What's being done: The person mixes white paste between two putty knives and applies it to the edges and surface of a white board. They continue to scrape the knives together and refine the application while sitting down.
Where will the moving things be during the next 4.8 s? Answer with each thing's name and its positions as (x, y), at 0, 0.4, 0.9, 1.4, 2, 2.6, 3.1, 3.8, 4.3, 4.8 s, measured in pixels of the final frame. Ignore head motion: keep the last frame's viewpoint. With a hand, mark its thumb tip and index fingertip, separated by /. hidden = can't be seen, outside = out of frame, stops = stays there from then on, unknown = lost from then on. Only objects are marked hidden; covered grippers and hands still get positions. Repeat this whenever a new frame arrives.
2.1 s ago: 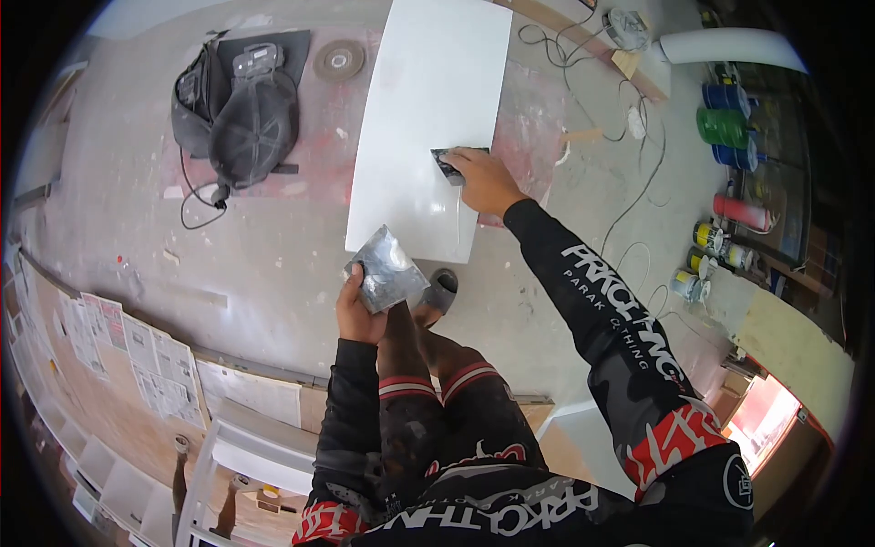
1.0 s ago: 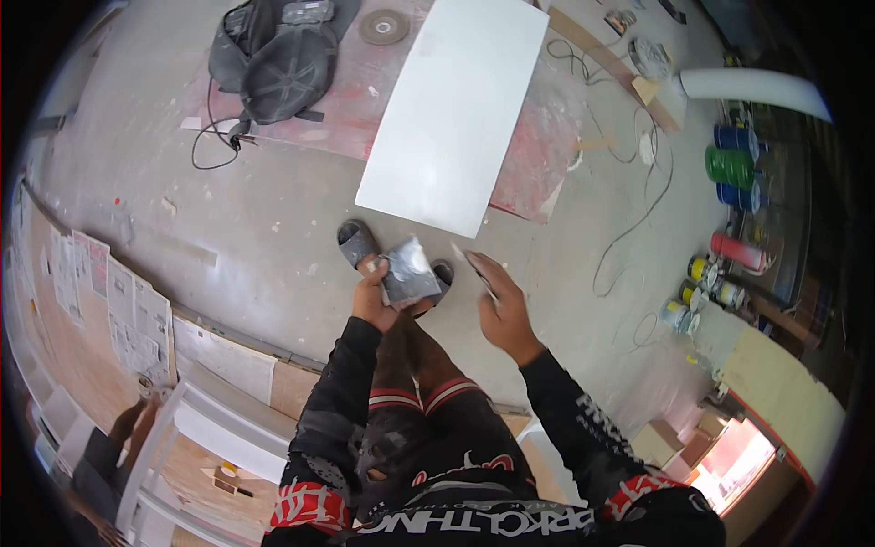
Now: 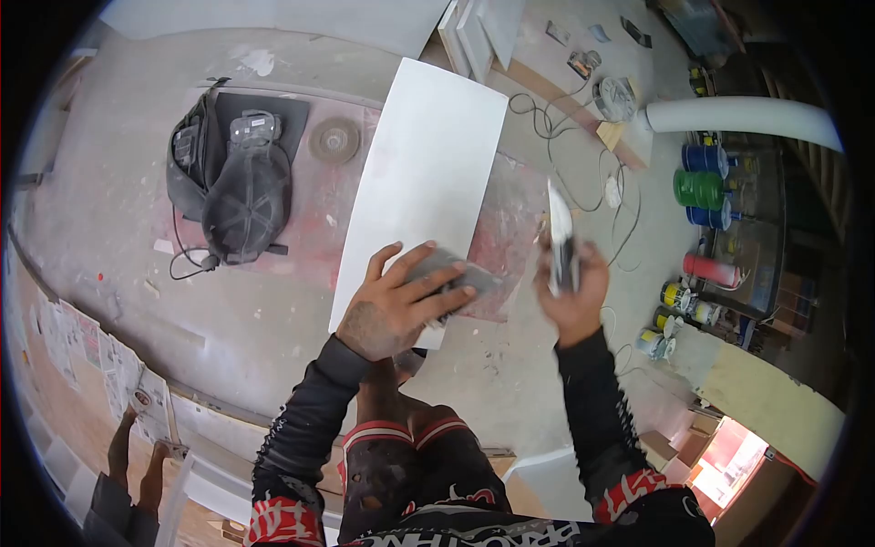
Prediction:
wide shiny metal putty knife: (451, 278) (395, 247) (370, 241) (382, 240) (381, 245) (369, 252) (372, 269) (364, 349) (457, 368) (466, 344)
smaller dark metal putty knife: (561, 239) (487, 95) (487, 101) (491, 96) (488, 97) (486, 97) (465, 170) (434, 342) (508, 408) (517, 297)
left hand: (429, 312)/(470, 297) (394, 265)/(400, 238) (374, 248)/(381, 229) (376, 250)/(384, 236) (377, 254)/(380, 238) (360, 262)/(366, 249) (336, 273)/(360, 263) (339, 360)/(351, 344) (432, 364)/(446, 353) (431, 335)/(447, 313)
right hand: (565, 251)/(553, 233) (502, 108)/(491, 93) (501, 123)/(493, 99) (504, 114)/(499, 95) (498, 112)/(493, 95) (498, 109)/(491, 94) (486, 185)/(467, 165) (443, 354)/(431, 337) (515, 424)/(507, 422) (526, 314)/(513, 294)

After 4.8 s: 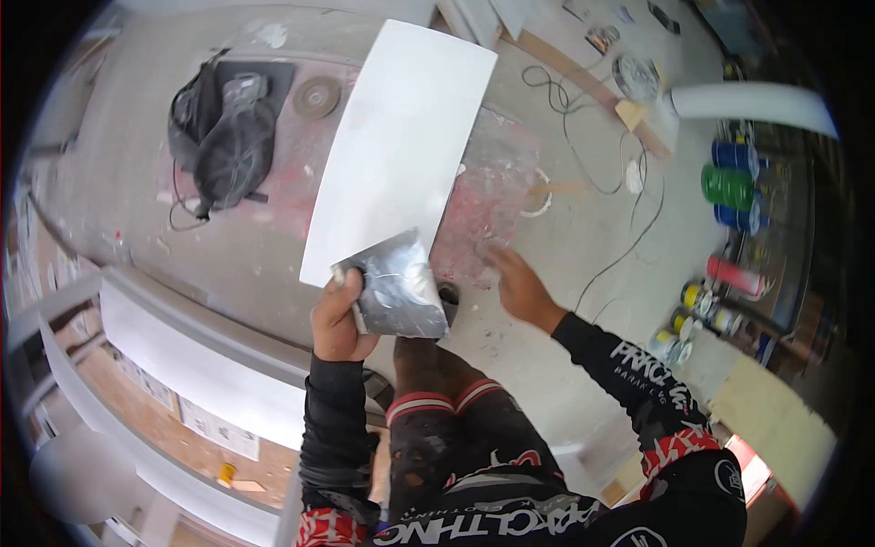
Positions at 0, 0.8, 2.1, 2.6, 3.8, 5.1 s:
wide shiny metal putty knife: (396, 286) (381, 224) (510, 233) (527, 221) (501, 308) (707, 471)
smaller dark metal putty knife: (489, 256) (487, 60) (507, 70) (575, 211) (474, 170) (785, 437)
left hand: (353, 269)/(381, 251) (346, 210)/(370, 206) (477, 220)/(484, 211) (506, 219)/(517, 209) (471, 314)/(483, 296) (684, 479)/(711, 480)
right hand: (501, 276)/(485, 251) (489, 73)/(484, 55) (515, 63)/(509, 60) (599, 231)/(585, 211) (491, 172)/(471, 178) (791, 430)/(782, 441)

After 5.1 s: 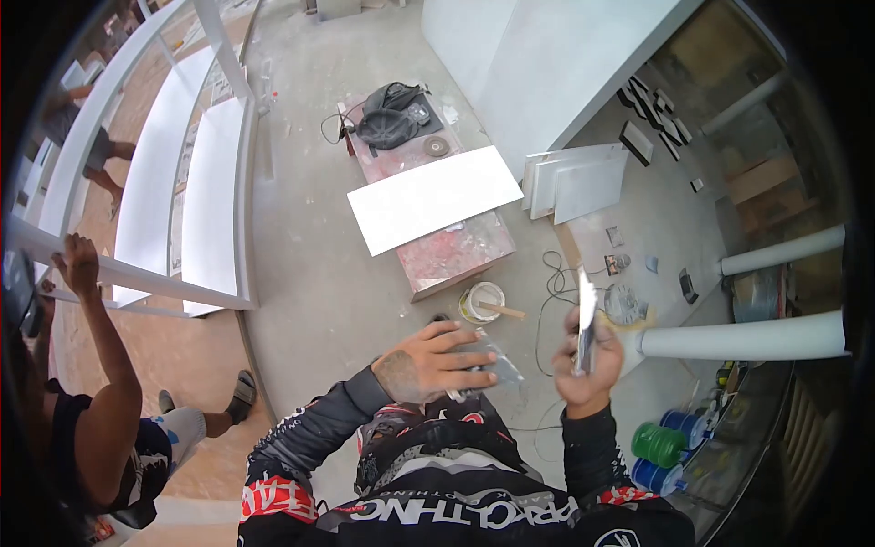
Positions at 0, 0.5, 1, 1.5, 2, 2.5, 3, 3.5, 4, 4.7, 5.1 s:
wide shiny metal putty knife: (491, 364) (557, 362) (689, 364) (650, 365) (621, 357) (526, 342) (459, 326) (458, 319) (438, 322) (442, 323) (434, 320)
smaller dark metal putty knife: (585, 323) (596, 368) (654, 388) (714, 364) (635, 377) (551, 352) (484, 320) (486, 329) (455, 330) (453, 328) (447, 326)
left hand: (464, 382)/(492, 367) (550, 342)/(564, 339) (678, 392)/(691, 376) (644, 368)/(648, 355) (619, 352)/(621, 346) (519, 336)/(520, 337) (450, 319)/(452, 318) (458, 329)/(460, 319) (439, 334)/(442, 318) stops
right hand: (595, 326)/(575, 307) (587, 403)/(591, 391) (669, 375)/(663, 369) (718, 379)/(717, 359) (642, 392)/(639, 380) (559, 370)/(554, 354) (488, 321)/(489, 319) (490, 331)/(486, 332) (462, 322)/(459, 324) (457, 318)/(454, 319) (455, 315)/(452, 314)

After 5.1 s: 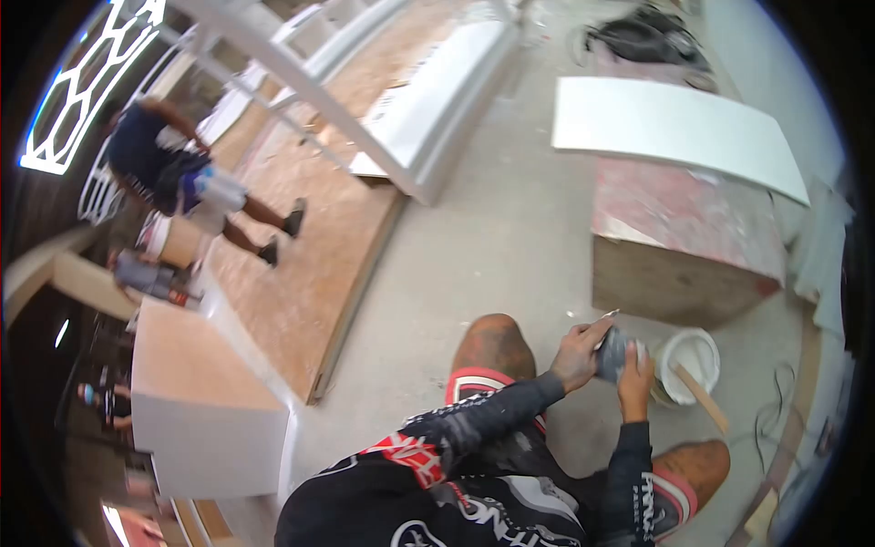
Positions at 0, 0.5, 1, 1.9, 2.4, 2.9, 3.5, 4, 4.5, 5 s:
wide shiny metal putty knife: (602, 325) (610, 347) (602, 326) (630, 360) (579, 325) (567, 359) (575, 357) (575, 320) (584, 355) (576, 346)
smaller dark metal putty knife: (612, 356) (638, 333) (609, 367) (645, 341) (650, 374) (593, 345) (603, 344) (589, 348) (607, 348) (601, 358)
left hand: (587, 353)/(610, 325) (596, 360)/(616, 339) (595, 344)/(613, 318) (599, 377)/(630, 361) (568, 330)/(573, 334) (581, 373)/(582, 379) (574, 356)/(569, 366) (557, 322)/(564, 319) (573, 330)/(579, 338) (576, 318)/(580, 328)
right hand: (637, 344)/(634, 344) (651, 337)/(642, 337) (629, 351)/(625, 351) (628, 355)/(621, 356) (661, 379)/(657, 376) (596, 376)/(599, 349) (605, 358)/(608, 339) (601, 366)/(601, 340) (616, 368)/(616, 342) (605, 376)/(603, 352)

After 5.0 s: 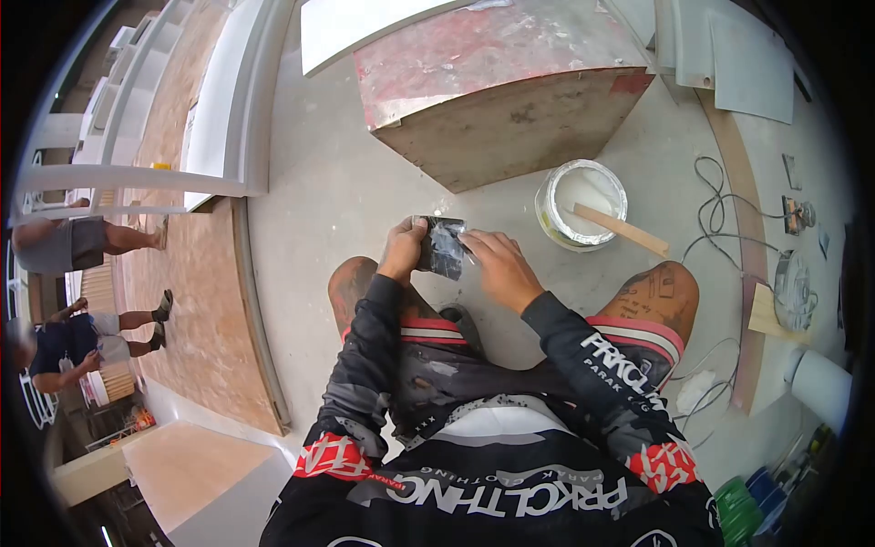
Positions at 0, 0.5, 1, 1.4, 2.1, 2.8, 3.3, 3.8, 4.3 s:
wide shiny metal putty knife: (440, 246) (442, 244) (440, 242) (512, 264) (437, 237) (416, 240) (458, 230) (500, 236) (505, 239)
smaller dark metal putty knife: (468, 246) (474, 250) (503, 236) (505, 226) (530, 248) (501, 239) (520, 231) (491, 210) (515, 202)
left hand: (422, 219)/(434, 226) (422, 219)/(432, 226) (432, 228)/(430, 228) (499, 301)/(518, 268) (435, 247)/(436, 259) (412, 250)/(411, 248) (459, 230)/(457, 206) (487, 240)/(485, 212) (500, 251)/(503, 225)
right hand: (483, 262)/(465, 239) (495, 269)/(477, 245) (510, 244)/(504, 228) (486, 279)/(485, 267) (531, 259)/(543, 244) (513, 230)/(511, 235) (526, 225)/(526, 218) (505, 233)/(507, 213) (522, 239)/(509, 189)

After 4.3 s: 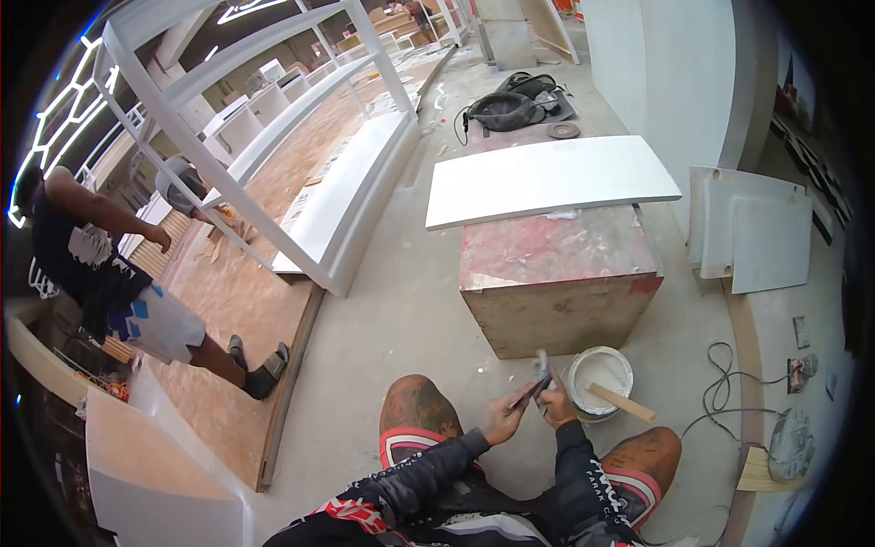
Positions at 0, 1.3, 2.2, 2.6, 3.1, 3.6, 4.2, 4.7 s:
wide shiny metal putty knife: (528, 394) (523, 391) (523, 391) (509, 383) (521, 390) (517, 403) (464, 382) (466, 388)
smaller dark metal putty knife: (543, 369) (530, 374) (532, 376) (521, 391) (524, 376) (553, 377) (536, 373) (532, 397)
left hand: (522, 402)/(529, 383) (516, 400)/(524, 381) (518, 396)/(523, 373) (515, 392)/(519, 369) (518, 396)/(525, 373) (501, 427)/(517, 403) (462, 375)/(464, 382) (471, 398)/(470, 402)
right hand: (540, 397)/(541, 359) (531, 402)/(526, 365) (532, 400)/(526, 366) (525, 409)/(520, 375) (526, 404)/(521, 367) (555, 387)/(540, 389) (540, 382)/(544, 373) (532, 392)/(536, 385)

